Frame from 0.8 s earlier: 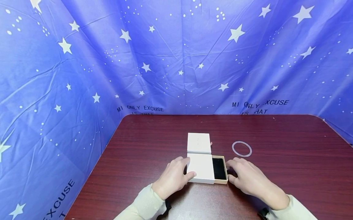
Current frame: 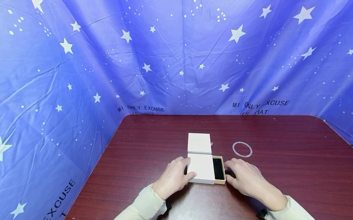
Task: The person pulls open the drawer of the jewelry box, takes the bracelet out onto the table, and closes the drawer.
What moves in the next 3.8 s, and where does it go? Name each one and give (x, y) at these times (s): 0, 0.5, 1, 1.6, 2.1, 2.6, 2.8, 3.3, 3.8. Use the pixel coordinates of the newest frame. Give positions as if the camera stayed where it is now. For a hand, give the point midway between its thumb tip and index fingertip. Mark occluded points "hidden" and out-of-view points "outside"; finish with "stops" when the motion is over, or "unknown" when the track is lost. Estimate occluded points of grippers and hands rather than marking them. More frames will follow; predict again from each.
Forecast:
right hand: (230, 174) (229, 174) (226, 174) (225, 174) (222, 174) (222, 174) (221, 175) stops

